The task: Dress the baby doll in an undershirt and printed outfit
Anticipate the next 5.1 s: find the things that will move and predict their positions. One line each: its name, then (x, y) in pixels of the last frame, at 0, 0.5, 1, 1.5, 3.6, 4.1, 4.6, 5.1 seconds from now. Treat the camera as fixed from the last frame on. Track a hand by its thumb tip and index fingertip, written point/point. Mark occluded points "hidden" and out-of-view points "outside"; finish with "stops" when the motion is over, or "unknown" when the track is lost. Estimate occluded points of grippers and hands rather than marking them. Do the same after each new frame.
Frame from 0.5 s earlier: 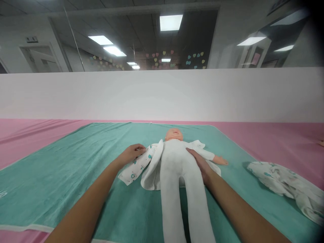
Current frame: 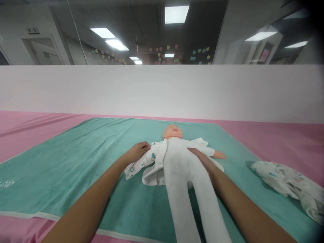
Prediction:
baby doll with white cloth body: (178, 161) (174, 156) (174, 154) (174, 151) (163, 137) (165, 141) (169, 139) (168, 151)
white printed baby shirt: (156, 162) (154, 156) (156, 152) (164, 159) (230, 166) (252, 169) (227, 157) (196, 153)
left hand: (151, 146)/(150, 152) (150, 141)/(149, 144) (160, 147)/(155, 156) (167, 150)/(171, 156) (192, 143)/(190, 140) (195, 144)/(194, 140) (197, 140)/(198, 137) (169, 134)/(172, 135)

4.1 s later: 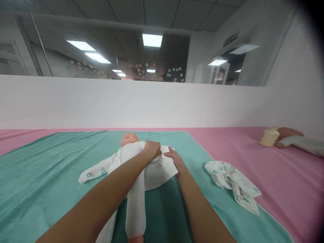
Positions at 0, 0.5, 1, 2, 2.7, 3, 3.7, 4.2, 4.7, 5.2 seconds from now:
baby doll with white cloth body: (132, 152) (134, 150) (131, 162) stops
white printed baby shirt: (153, 169) (151, 162) (133, 161) (121, 173) outside stops
white printed baby pants: (233, 182) (233, 182) (233, 182) (233, 182) (233, 177) (199, 173) (120, 193) hidden hidden hidden
left hand: (158, 153)/(158, 149) (159, 148)/(160, 146) (131, 145)/(134, 146) (133, 230)/(147, 219) outside (129, 223)/(137, 215) outside/(85, 236) unknown
right hand: (165, 153)/(164, 148) (158, 160)/(156, 148) (154, 160)/(149, 153) (164, 155)/(164, 153) (219, 177)/(214, 172) (185, 157)/(184, 157) unknown

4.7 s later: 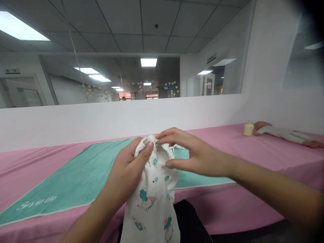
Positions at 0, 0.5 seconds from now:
white printed baby pants: (152, 192) (146, 180)
left hand: (151, 142)/(151, 154) (130, 142)/(133, 149)
right hand: (171, 160)/(158, 144) (163, 181)/(165, 172)

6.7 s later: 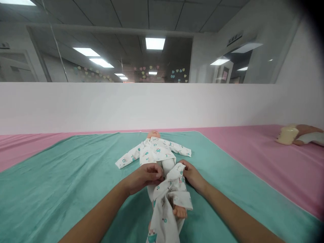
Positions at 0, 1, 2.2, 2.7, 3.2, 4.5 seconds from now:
white printed baby pants: (167, 201) (165, 203) (151, 207) (153, 211) (149, 209) (159, 200)
left hand: (163, 175)/(163, 175) (161, 169)/(162, 166) (150, 162)/(152, 167) (154, 183)/(155, 182) (155, 171)/(155, 173) (161, 176)/(164, 170)
right hand: (178, 168)/(178, 168) (162, 171)/(164, 167) (158, 186)/(150, 172) (157, 173)/(155, 171) (156, 179)/(151, 173) (159, 168)/(155, 164)

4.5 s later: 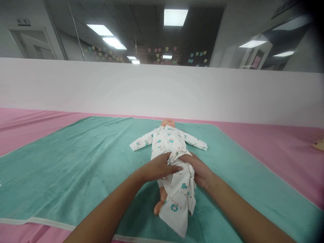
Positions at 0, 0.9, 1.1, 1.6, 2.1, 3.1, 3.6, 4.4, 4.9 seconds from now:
white printed baby pants: (178, 189) (180, 180) (176, 180) (170, 181) (177, 179) (183, 182) (173, 184) (155, 202) (154, 196)
left hand: (182, 167)/(183, 160) (182, 181)/(184, 161) (177, 165)/(181, 159) (174, 155)/(182, 154) (178, 166)/(182, 160) (178, 185)/(178, 173) (162, 176)/(163, 175) (152, 208)/(154, 200) (166, 203)/(162, 192)
right hand: (178, 157)/(173, 153) (181, 164)/(174, 155) (180, 169)/(171, 157) (178, 175)/(168, 164) (178, 162)/(173, 156) (184, 184)/(180, 171) (179, 179)/(175, 173) (165, 201)/(156, 181) (165, 186)/(163, 179)

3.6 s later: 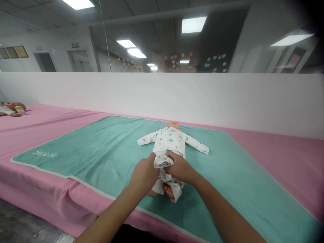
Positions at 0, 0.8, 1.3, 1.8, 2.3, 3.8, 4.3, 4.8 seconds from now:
baby doll with white cloth body: (170, 146) (170, 148) (170, 147) (171, 147) (171, 147) (164, 141) stops
white printed baby shirt: (170, 141) (170, 141) (170, 141) (170, 141) (170, 141) (167, 139) (156, 130) (156, 130)
white printed baby pants: (167, 175) (150, 186) (149, 181) (158, 180) (155, 175) (162, 173) (162, 176) (164, 172)
left hand: (155, 164)/(157, 163) (144, 184)/(147, 181) (153, 181)/(153, 176) unknown
right hand: (167, 167)/(165, 163) (154, 181)/(150, 168) (155, 171)/(156, 166) (163, 177)/(159, 161) (158, 171)/(161, 164) (213, 145)/(214, 152) (169, 155)/(171, 158) (171, 156)/(174, 157)

